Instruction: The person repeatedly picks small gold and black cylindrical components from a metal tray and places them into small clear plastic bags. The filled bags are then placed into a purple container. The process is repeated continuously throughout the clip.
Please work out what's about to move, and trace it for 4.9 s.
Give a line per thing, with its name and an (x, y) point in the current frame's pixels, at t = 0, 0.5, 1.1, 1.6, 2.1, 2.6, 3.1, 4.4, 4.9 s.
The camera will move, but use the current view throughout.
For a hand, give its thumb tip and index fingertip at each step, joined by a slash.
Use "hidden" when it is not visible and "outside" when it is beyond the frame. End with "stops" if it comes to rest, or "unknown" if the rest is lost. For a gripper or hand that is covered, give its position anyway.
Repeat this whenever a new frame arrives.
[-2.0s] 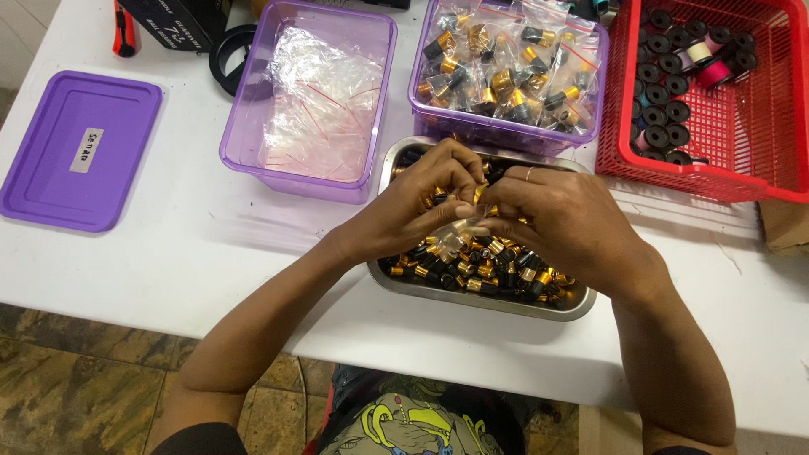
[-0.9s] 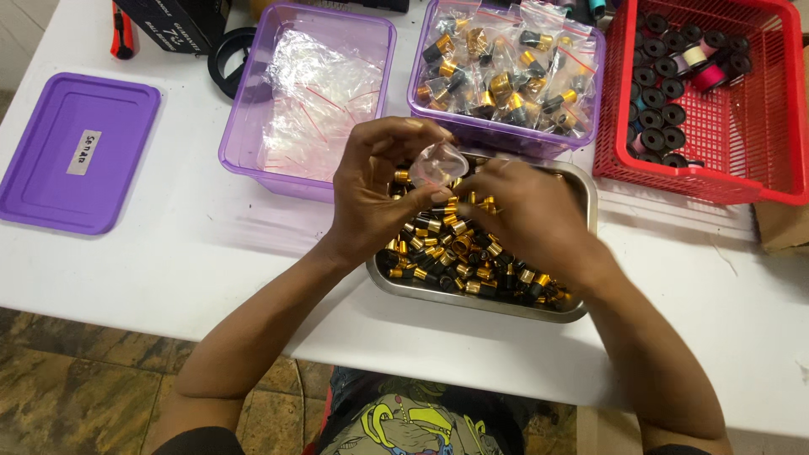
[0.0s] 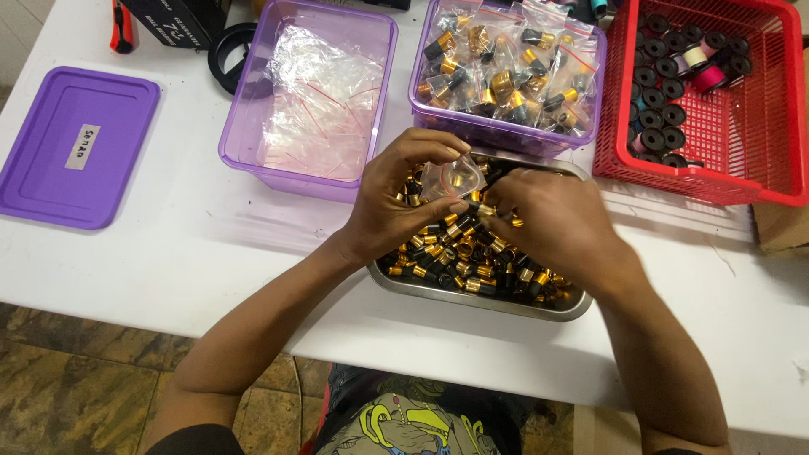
small clear zip bag: (453, 178) (450, 180) (456, 187) (454, 191) (456, 198) (478, 196) (476, 197) (472, 206) (474, 208)
gold and black cylindrical component: hidden hidden (514, 162) (479, 192) (461, 204) (475, 204) (474, 205) stops
left hand: (472, 203)/(457, 152) (468, 200)/(457, 153) (474, 212)/(460, 158) (476, 215)/(461, 161) (484, 221)/(471, 163) (466, 188)/(470, 180) (463, 183)/(467, 177) (471, 191)/(473, 185) (470, 184)/(474, 185)
right hand: (490, 223)/(498, 205) (445, 224)/(439, 213) (512, 173)/(523, 145) (486, 193)/(481, 173) (471, 209)/(475, 201) (502, 209)/(505, 167) (497, 202)/(501, 191) (482, 206)/(483, 192) (484, 197)/(484, 197)

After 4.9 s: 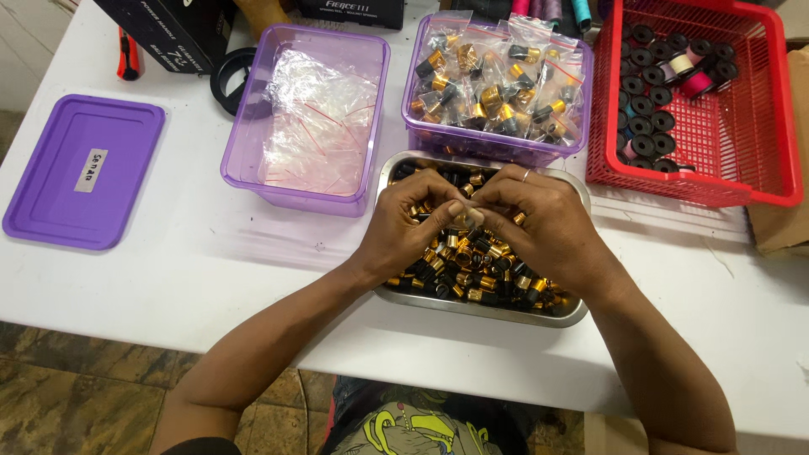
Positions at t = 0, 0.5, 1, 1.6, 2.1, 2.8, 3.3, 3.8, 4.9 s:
small clear zip bag: (466, 219) (468, 218) (473, 205) (475, 224) (463, 239) (462, 238) (499, 170) (500, 166) (503, 56)
gold and black cylindrical component: (466, 221) (466, 223) (474, 216) (465, 233) (458, 248) (457, 249) (484, 192) (483, 191) (501, 59)
left hand: (461, 196)/(465, 196) (463, 203)/(461, 203) (462, 200)/(471, 204) (470, 218)/(476, 204) (454, 201)/(464, 199) (453, 200)/(465, 207) (467, 213)/(465, 210) (456, 197)/(458, 200) (473, 222)/(468, 227)
right hand: (476, 208)/(475, 208) (482, 211)/(479, 205) (511, 189)/(491, 154) (483, 225)/(480, 209) (478, 228)/(479, 228) (485, 212)/(486, 227) (536, 143)/(523, 163) (541, 138)/(527, 155) (503, 52)/(511, 32)

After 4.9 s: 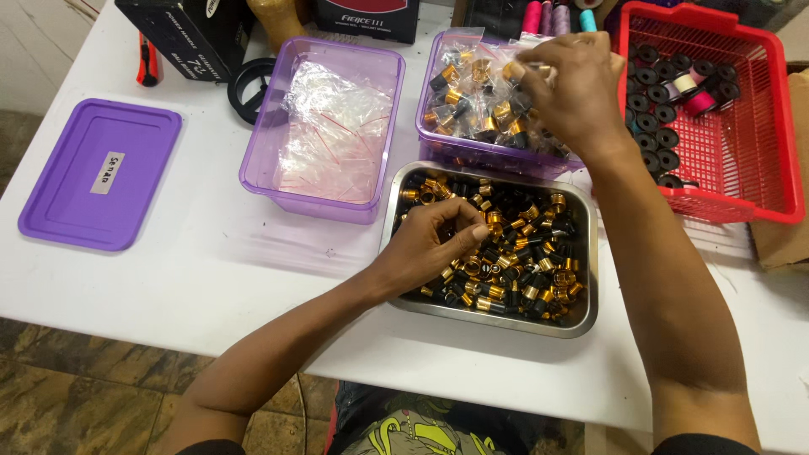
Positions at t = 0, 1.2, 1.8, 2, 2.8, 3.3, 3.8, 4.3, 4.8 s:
small clear zip bag: hidden hidden hidden hidden hidden hidden (339, 108) (543, 211) (501, 253)
left hand: (487, 232)/(482, 238) (309, 158)/(287, 162) (297, 140)/(285, 122) (311, 152)/(315, 116) (316, 171)/(312, 135) (354, 151)/(314, 141) (351, 112)/(343, 118) (523, 231)/(525, 215) (505, 226)/(503, 218)
right hand: (516, 69)/(523, 50) (559, 228)/(559, 226) (550, 234)/(549, 229) (549, 235)/(548, 230) (543, 241)/(543, 234) (540, 244)/(538, 234) (528, 249)/(527, 236) (549, 229)/(547, 223) (524, 240)/(536, 215)

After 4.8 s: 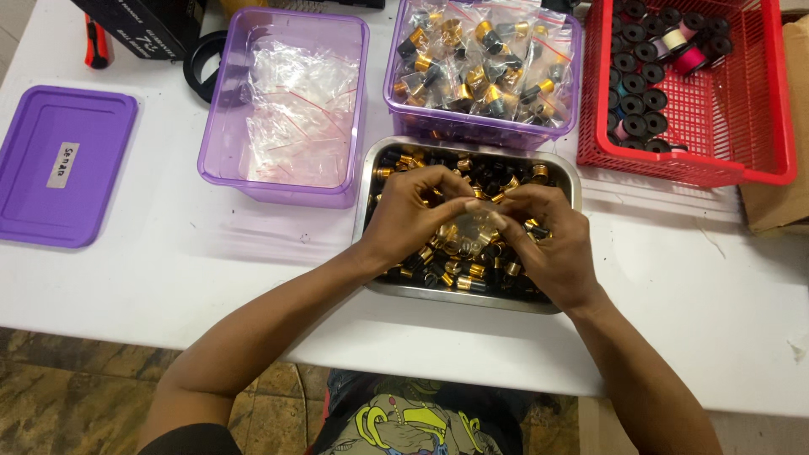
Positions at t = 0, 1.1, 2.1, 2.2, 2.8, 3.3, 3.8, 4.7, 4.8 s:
small clear zip bag: (475, 230) (449, 211) (453, 240) (464, 242) (455, 188) (428, 160) (417, 154) (455, 194) (457, 194)
left hand: (478, 201)/(476, 193) (452, 184)/(456, 188) (443, 190)/(448, 208) (447, 191)/(451, 210) (470, 210)/(475, 180) (442, 176)/(432, 126) (432, 169)/(419, 119) (471, 215)/(475, 161) (472, 216)/(475, 162)
right hand: (500, 215)/(511, 188) (454, 222)/(448, 207) (469, 220)/(471, 211) (468, 221)/(466, 207) (461, 199)/(475, 192) (455, 221)/(475, 215) (449, 240)/(451, 229) (488, 182)/(500, 170) (481, 190)/(493, 176)

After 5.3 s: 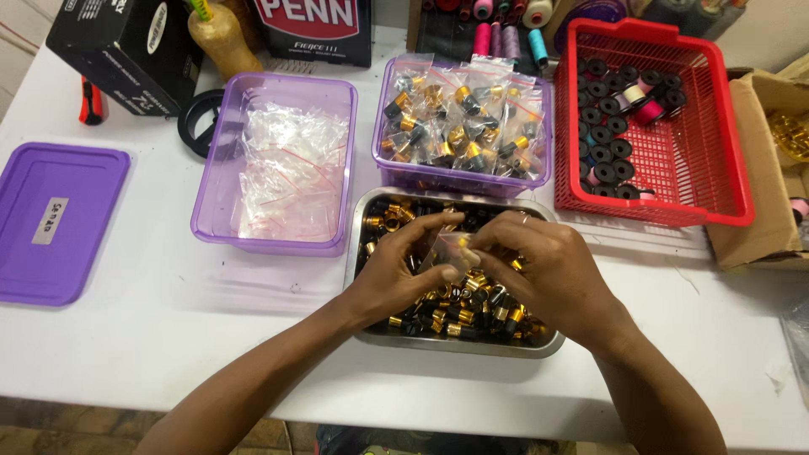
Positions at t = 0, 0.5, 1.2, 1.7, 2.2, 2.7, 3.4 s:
gold and black cylindrical component: (456, 249) (453, 257) (452, 263) (452, 261) (448, 260) (448, 266) (436, 254)
left hand: (457, 271)/(462, 223) (447, 240)/(457, 238) (438, 232)/(445, 234) (442, 236)/(445, 235) (439, 235)/(440, 239) (440, 237)/(440, 242) (431, 228)/(434, 230)
right hand: (468, 261)/(470, 250) (466, 244)/(464, 240) (463, 240)/(460, 237) (456, 243)/(452, 238) (454, 246)/(451, 245) (454, 248)/(447, 244) (460, 232)/(458, 245)

